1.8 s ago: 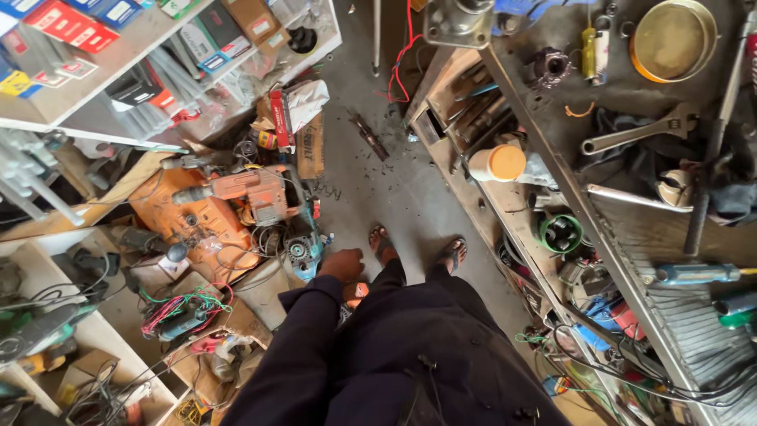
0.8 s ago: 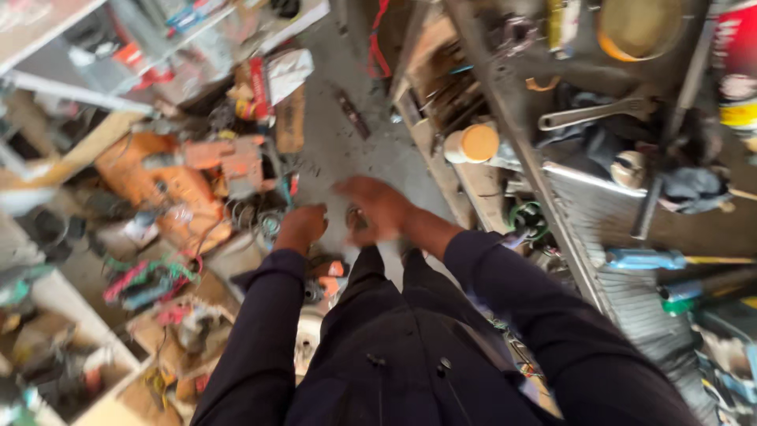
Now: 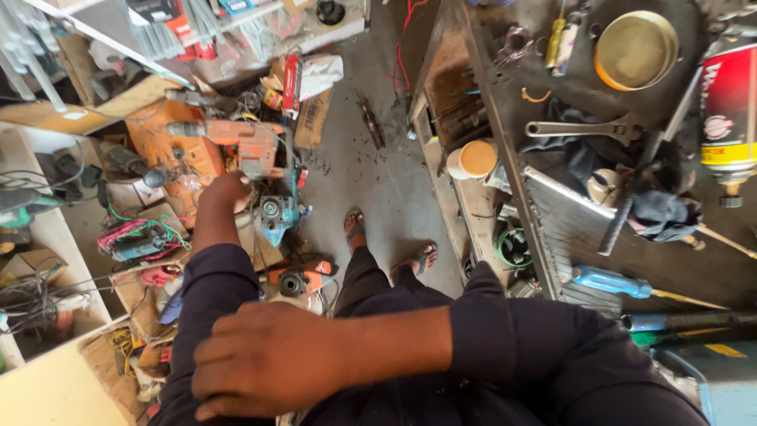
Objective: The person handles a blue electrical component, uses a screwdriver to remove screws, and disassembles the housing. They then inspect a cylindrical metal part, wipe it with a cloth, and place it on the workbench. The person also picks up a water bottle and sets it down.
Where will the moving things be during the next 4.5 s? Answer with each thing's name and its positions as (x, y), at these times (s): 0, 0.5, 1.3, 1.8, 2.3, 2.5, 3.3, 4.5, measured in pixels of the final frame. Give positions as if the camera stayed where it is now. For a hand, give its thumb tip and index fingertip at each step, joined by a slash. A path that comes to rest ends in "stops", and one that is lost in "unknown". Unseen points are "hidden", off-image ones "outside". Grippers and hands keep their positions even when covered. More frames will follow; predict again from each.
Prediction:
red and yellow gas torch can: (730, 112) (730, 112) (730, 112) (730, 112) (730, 112) (730, 112) (730, 112) (567, 255)
left hand: (255, 183)/(251, 175) (468, 187)/(468, 181) outside (617, 354)/(628, 346) (679, 145)/(717, 76) (724, 113)/outside (726, 6)/outside outside
right hand: (218, 420)/(209, 394) (438, 325)/(433, 306) outside outside outside outside (737, 245)/outside outside

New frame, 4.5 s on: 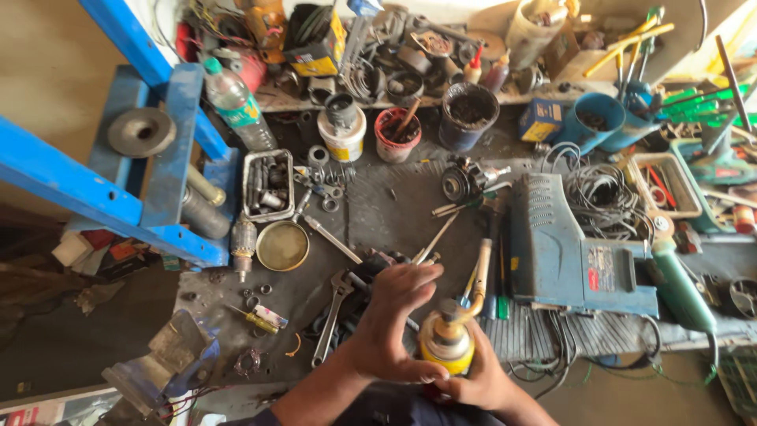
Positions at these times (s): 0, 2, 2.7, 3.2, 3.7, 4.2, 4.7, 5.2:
red and yellow gas torch can: (446, 343) (489, 230) outside hidden hidden hidden hidden hidden
T-handle socket wrench: (420, 263) (420, 263) (420, 263) (420, 263) (410, 292) (479, 322) (589, 349) (654, 373)
dark rag with pink patch: (381, 265) (381, 265) (381, 265) (403, 279) (339, 251) (360, 269) (378, 253) (378, 253)
left hand: (443, 373)/(431, 290) outside (384, 123)/(382, 101) (417, 258)/(410, 230) (345, 248)/(338, 237) (351, 265)/(351, 250) (438, 292)/(446, 255) (501, 276)/(509, 267)
right hand: (444, 383)/(440, 311) (489, 204)/(497, 170) outside (454, 190)/(464, 156) (403, 323)/(401, 284) (474, 340)/(475, 316) (644, 356)/(641, 345) outside/(753, 384)

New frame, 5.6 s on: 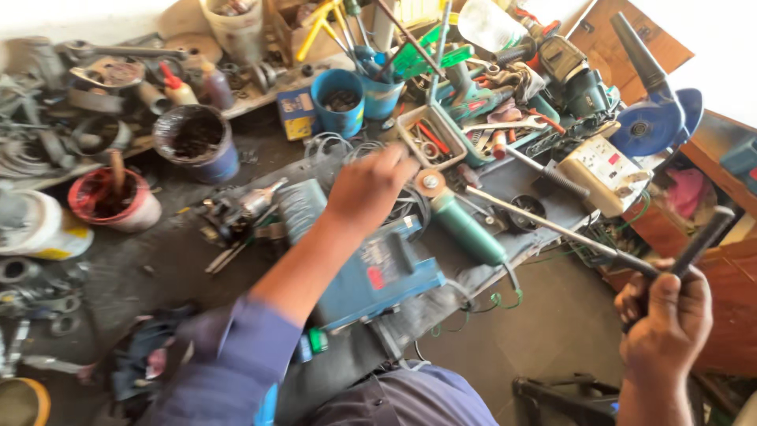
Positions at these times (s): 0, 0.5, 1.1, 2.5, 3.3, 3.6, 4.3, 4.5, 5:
T-handle socket wrench: (603, 248) outside outside hidden hidden hidden hidden hidden hidden
silver locking pliers: (180, 391) (180, 391) (180, 391) (180, 391) (220, 376) (330, 357) (618, 115) (590, 104) (511, 110)
left hand: (397, 177)/(408, 172) (378, 187)/(381, 157) outside outside (177, 413)/(177, 371) (271, 410)/(283, 373) (268, 380)/(273, 365) (266, 404)/(269, 386) (288, 415)/(295, 396)
right hand: (668, 274)/(655, 278) outside/(604, 17) outside unknown

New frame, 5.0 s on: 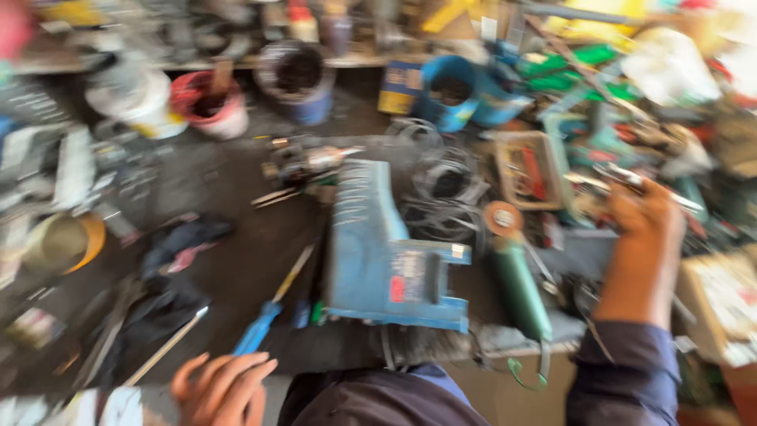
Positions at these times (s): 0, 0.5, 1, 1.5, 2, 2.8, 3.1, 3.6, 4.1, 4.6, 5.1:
silver locking pliers: (639, 183) (616, 188) (593, 193) stops
blue-handled screwdriver: (270, 314) (268, 311) (275, 374) (551, 22) outside (521, 39) stops
green screwdriver with long yellow shaft: (318, 305) (318, 305) (318, 305) (318, 305) (318, 305) (318, 305) (312, 309) (280, 318) (228, 410) (392, 333) (700, 61)
small green screwdriver: (296, 190) (296, 190) (296, 190) (296, 190) (296, 190) (296, 190) (296, 190) (296, 190) (296, 190) (285, 197) (203, 304)
large silver hex key: (279, 190) (279, 190) (279, 190) (279, 190) (279, 190) (279, 190) (279, 190) (279, 190) (279, 190) (271, 212) (219, 292)
left hand: (252, 377)/(264, 363) (212, 367)/(195, 340) (148, 422)/(163, 414) (167, 391)/(177, 374) (179, 381)/(187, 361) (225, 367)/(226, 352) (292, 349)/(278, 323) (218, 370)/(217, 377) (234, 224)/(219, 202) (265, 228)/(262, 229) (218, 338)/(237, 321)

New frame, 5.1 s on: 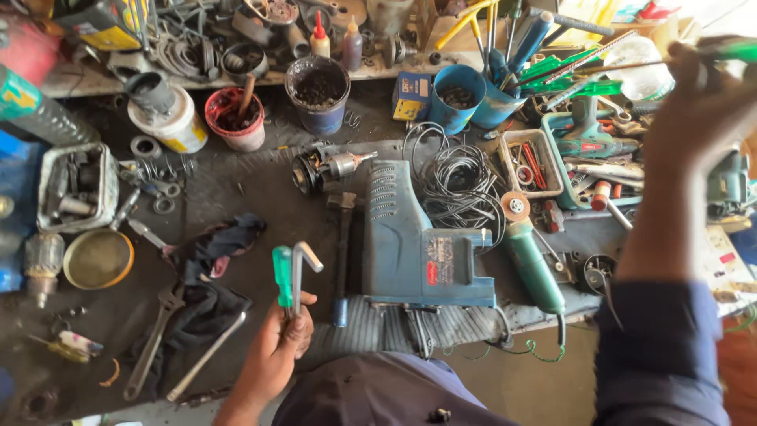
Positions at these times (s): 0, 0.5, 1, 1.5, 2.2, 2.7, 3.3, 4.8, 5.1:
green screwdriver with long yellow shaft: (686, 57) (601, 60) (551, 61) hidden hidden hidden hidden hidden hidden
small green screwdriver: (284, 290) (311, 347) (380, 337) (378, 330) (413, 328) (298, 273) stops
large silver hex key: (297, 278) (335, 303) (414, 286) (410, 286) (447, 292) (383, 331) (294, 346) (120, 52) (116, 42)
left hand: (301, 319)/(313, 304) (333, 360)/(330, 339) (408, 353)/(406, 347) (408, 353)/(404, 348) (419, 357)/(412, 348) (326, 338)/(308, 314) (295, 350)/(294, 332) outside outside
right hand: (682, 76)/(720, 55) (598, 56)/(636, 42) (556, 49)/(572, 38) unknown

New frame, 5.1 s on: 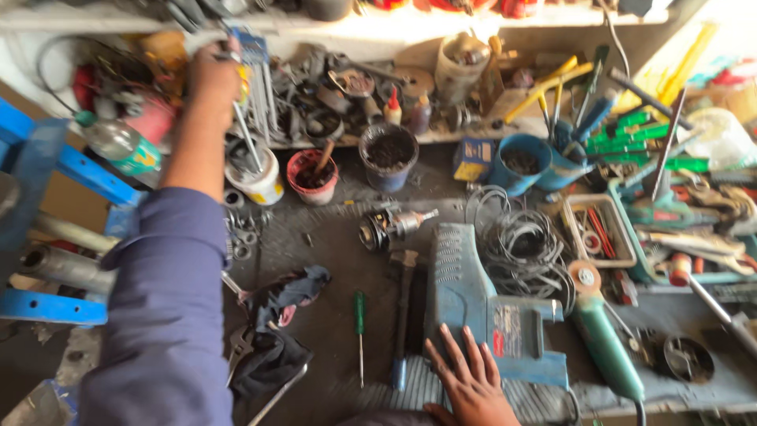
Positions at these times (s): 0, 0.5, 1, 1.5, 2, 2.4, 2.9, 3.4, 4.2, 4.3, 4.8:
large silver hex key: (241, 124) (368, 319) outside outside outside outside outside outside hidden hidden hidden
hex key set in blue holder: (251, 53) (420, 284) (470, 418) outside outside outside outside outside outside outside outside
blue power tool housing: (483, 314) (483, 314) (483, 314) (483, 314) (483, 314) (483, 314) (483, 314) (483, 314) (470, 317) (469, 311) (462, 348)
left hand: (238, 33)/(244, 49) (393, 285)/(382, 280) (397, 425)/(400, 395) outside outside outside outside outside (581, 416)/(622, 331) (578, 415)/(620, 330) outside/(545, 331)
right hand: (425, 409)/(430, 343) (426, 420)/(461, 336) outside/(453, 408) outside outside outside outside outside outside outside outside

